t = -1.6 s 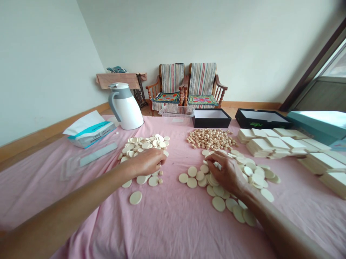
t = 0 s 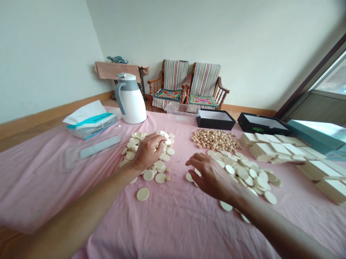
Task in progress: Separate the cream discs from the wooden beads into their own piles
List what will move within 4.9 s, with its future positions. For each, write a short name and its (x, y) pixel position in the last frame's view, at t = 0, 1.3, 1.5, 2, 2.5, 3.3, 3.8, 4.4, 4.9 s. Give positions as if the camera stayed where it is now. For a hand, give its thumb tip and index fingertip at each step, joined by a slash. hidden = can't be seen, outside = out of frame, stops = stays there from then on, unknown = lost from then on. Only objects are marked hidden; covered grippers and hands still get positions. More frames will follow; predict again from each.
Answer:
left hand: (162, 143)/(168, 143) (158, 141)/(163, 142) (159, 144)/(164, 143) (164, 149)/(165, 148) (164, 148)/(165, 149) (165, 148)/(167, 147) (163, 148)/(164, 150) (158, 141)/(162, 139) (155, 140)/(159, 138)
right hand: (192, 169)/(186, 167) (173, 179)/(168, 181) (186, 163)/(179, 164) (189, 153)/(181, 148) (178, 162)/(169, 157) (188, 162)/(184, 160) (173, 147)/(168, 147) (183, 145)/(179, 143) (173, 156)/(170, 151)

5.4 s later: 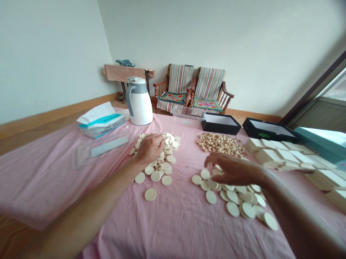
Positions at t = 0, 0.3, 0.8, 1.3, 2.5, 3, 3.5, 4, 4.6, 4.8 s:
cream wooden disc: hidden (172, 160) (198, 168) hidden hidden hidden hidden hidden hidden hidden
cream wooden disc: hidden hidden hidden hidden hidden (174, 161) (174, 161) (174, 161) (191, 172) hidden
right hand: (212, 175)/(205, 169) (177, 165)/(170, 159) (200, 173)/(195, 169) (174, 155)/(172, 153) (170, 161)/(166, 163) (193, 147)/(189, 146) (169, 159)/(166, 159) (191, 148)/(188, 146) (194, 175)/(187, 174) (191, 175)/(186, 173)

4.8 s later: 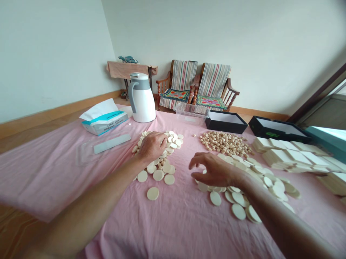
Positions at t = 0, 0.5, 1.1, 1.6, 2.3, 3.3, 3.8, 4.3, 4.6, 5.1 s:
small wooden bead: hidden hidden (180, 162) (180, 162) hidden (190, 159) hidden hidden hidden hidden
right hand: (195, 175)/(189, 173) (164, 167)/(160, 168) (190, 165)/(183, 163) (212, 147)/(204, 142) (196, 158)/(189, 157) (198, 158)/(191, 159) (181, 175)/(177, 174) (196, 172)/(193, 171) (161, 202)/(148, 195) (158, 202)/(158, 205)

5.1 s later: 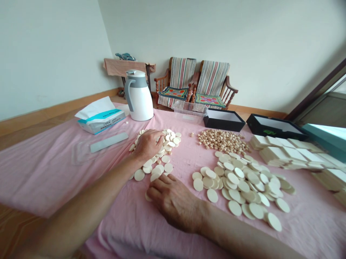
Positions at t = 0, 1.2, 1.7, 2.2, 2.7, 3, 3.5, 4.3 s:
cream wooden disc: (168, 168) (168, 168) (168, 168) (168, 168) (188, 162) (201, 157) (218, 162) hidden
right hand: (155, 200)/(155, 203) (159, 185)/(149, 182) (198, 168)/(188, 163) (180, 171)/(169, 166) (190, 166)/(184, 160) (202, 159)/(197, 155) (218, 164)/(212, 161) (171, 164)/(165, 159)

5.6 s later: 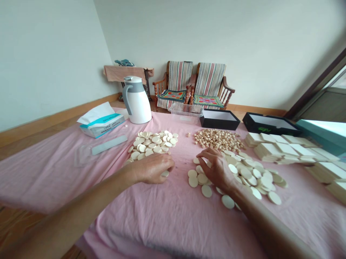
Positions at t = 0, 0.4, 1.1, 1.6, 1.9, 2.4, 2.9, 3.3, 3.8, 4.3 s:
cream wooden disc: hidden hidden hidden (154, 171) (159, 168) (170, 163) (182, 158) hidden hidden hidden
left hand: (165, 174)/(170, 174) (193, 152)/(197, 150) (186, 163)/(188, 164) (168, 167)/(171, 165) (159, 170)/(165, 166) (160, 167)/(169, 165) (182, 159)/(186, 157) (175, 158)/(176, 159) (157, 171)/(162, 173) (188, 149)/(195, 148)
right hand: (201, 158)/(197, 159) (214, 152)/(209, 153) (213, 153)/(209, 154) (212, 154)/(208, 154) (211, 154)/(207, 154) (192, 183)/(180, 183) (199, 200)/(190, 213) (212, 161)/(204, 162) (218, 156)/(210, 156) (220, 154)/(212, 155)

